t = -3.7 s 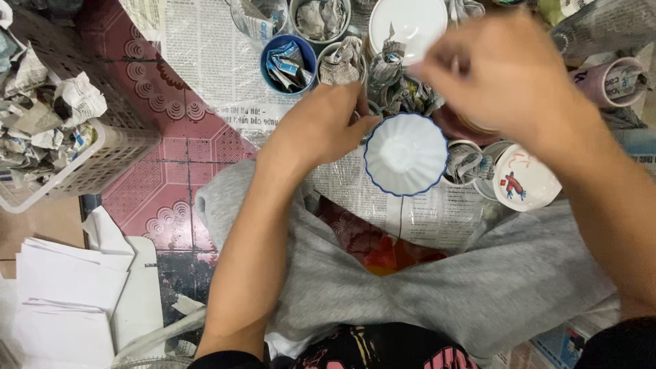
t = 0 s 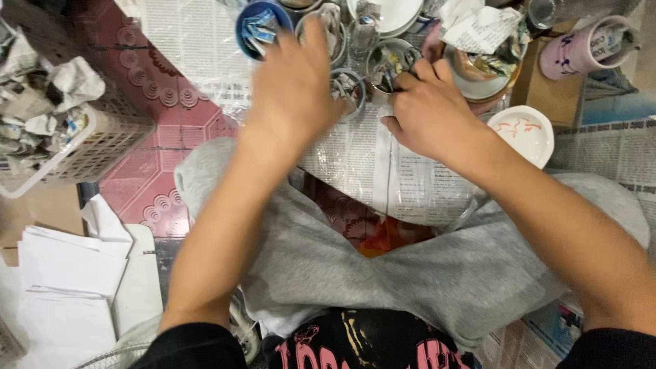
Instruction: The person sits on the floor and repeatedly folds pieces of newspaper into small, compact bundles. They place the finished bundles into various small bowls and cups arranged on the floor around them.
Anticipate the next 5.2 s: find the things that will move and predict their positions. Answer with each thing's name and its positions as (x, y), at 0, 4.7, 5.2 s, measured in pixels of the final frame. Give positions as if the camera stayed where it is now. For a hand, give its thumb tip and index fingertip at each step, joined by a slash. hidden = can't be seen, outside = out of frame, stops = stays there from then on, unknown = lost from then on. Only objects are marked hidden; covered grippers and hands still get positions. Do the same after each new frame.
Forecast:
left hand: (341, 105)/(312, 29) outside/(134, 8) unknown

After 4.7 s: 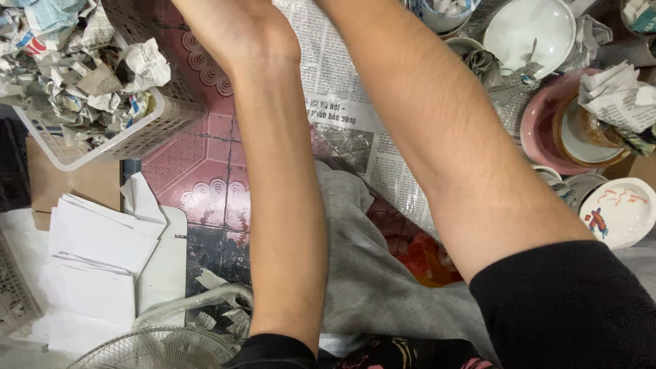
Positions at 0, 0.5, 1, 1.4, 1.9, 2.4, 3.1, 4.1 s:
newspaper sheet with red lettering: hidden hidden (320, 35) (513, 161) (468, 279) (413, 333) (416, 322) (415, 311)

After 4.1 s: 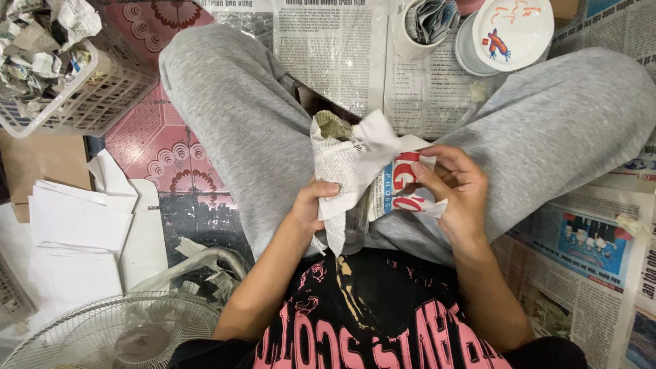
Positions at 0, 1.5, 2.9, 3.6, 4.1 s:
clear ribbed drinking glass: hidden hidden hidden (357, 211) (363, 169)
newspaper sheet with red lettering: (364, 174) (358, 160) (375, 184) (349, 173) (375, 165)
left hand: (335, 190)/(351, 165) (328, 162)/(357, 159) (311, 149)/(370, 160) (298, 142)/(357, 140) (300, 182)/(314, 149)
right hand: (416, 169)/(422, 151) (307, 253)/(306, 197) (412, 167)/(394, 137) (366, 197)/(376, 166) (293, 250)/(281, 196)

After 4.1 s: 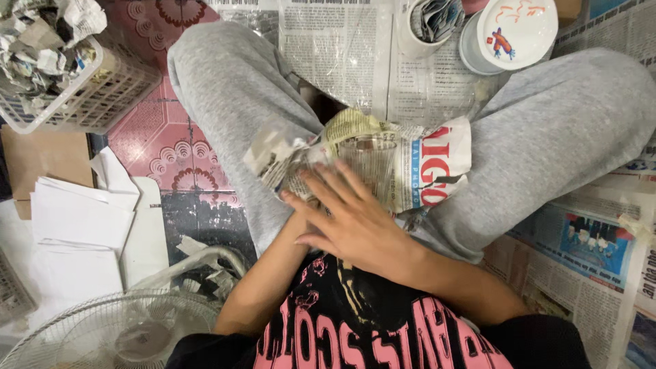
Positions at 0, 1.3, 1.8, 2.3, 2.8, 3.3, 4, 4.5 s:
clear ribbed drinking glass: (367, 169) (389, 110) (370, 23) (369, 26) (379, 13) stops
newspaper sheet with red lettering: (379, 164) (367, 187) (375, 188) (372, 201) (360, 187) (369, 182) (379, 160) (417, 142)
left hand: (304, 181)/(318, 149) (345, 170)/(366, 166) (349, 174)/(371, 169) (361, 191)/(379, 178) (352, 190)/(346, 160) (358, 191)/(353, 166) (378, 166)/(390, 131) (404, 147)/(413, 128)
right hand: (297, 247)/(286, 193) (377, 131)/(406, 123) (358, 52)/(391, 41) (356, 72)/(373, 25) (430, 186)/(435, 163) outside unknown

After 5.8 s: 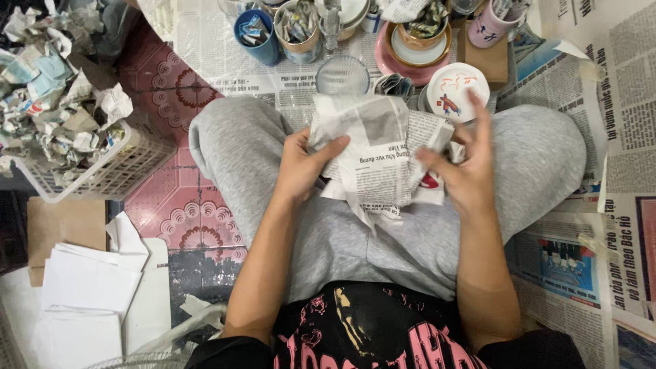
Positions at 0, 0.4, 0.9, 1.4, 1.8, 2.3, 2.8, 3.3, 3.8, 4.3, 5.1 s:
newspaper sheet with red lettering: (377, 156) (372, 161) (392, 179) (393, 165) (392, 173) (386, 189) (381, 191) (378, 167) (396, 144) (369, 148) (377, 169)
left hand: (347, 143)/(348, 130) (359, 158)/(363, 152) (355, 166)/(350, 122) (376, 175)/(384, 159) (373, 174)/(382, 159) (363, 167)/(376, 151) (374, 173)/(384, 164) (371, 165)/(376, 151) (371, 187)/(359, 135) (356, 167)/(356, 140) (362, 180)/(371, 164)
right hand: (419, 157)/(465, 98) (364, 193)/(382, 131) (399, 168)/(403, 156) (410, 166)/(412, 144) (413, 173)/(419, 138) (425, 182)/(416, 153) (420, 180)/(400, 175) (393, 170)/(397, 144) (416, 164)/(419, 164) (407, 183)/(392, 171) (408, 172)/(421, 142)

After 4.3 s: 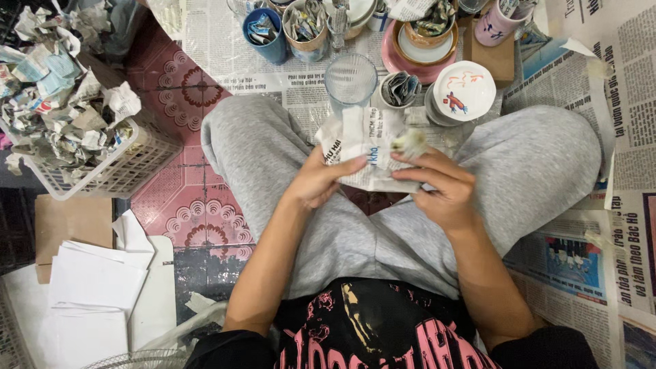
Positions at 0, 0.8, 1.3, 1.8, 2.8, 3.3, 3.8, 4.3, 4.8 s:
clear ribbed drinking glass: (351, 82) (351, 82) (351, 82) (351, 82) (351, 82) (351, 82) (351, 82) (348, 61) (366, 0)
newspaper sheet with red lettering: (373, 149) (380, 169) (370, 167) (375, 168) (359, 164) (366, 71) (369, 40) (371, 15) outside
left hand: (359, 167)/(360, 140) (366, 180)/(375, 164) (366, 157)/(375, 140) (374, 166)/(383, 138) (358, 163)/(369, 138) (346, 128)/(377, 123) (353, 144)/(322, 117) (358, 104)/(327, 75) (377, 50)/(342, 23)
right hand: (410, 182)/(396, 171) (412, 172)/(425, 142) (385, 193)/(387, 166) (385, 183)/(382, 168) (368, 190)/(353, 166) (384, 85)/(374, 70) (344, 97)/(343, 94) (354, 98)/(338, 74) (375, 37)/(370, 15)

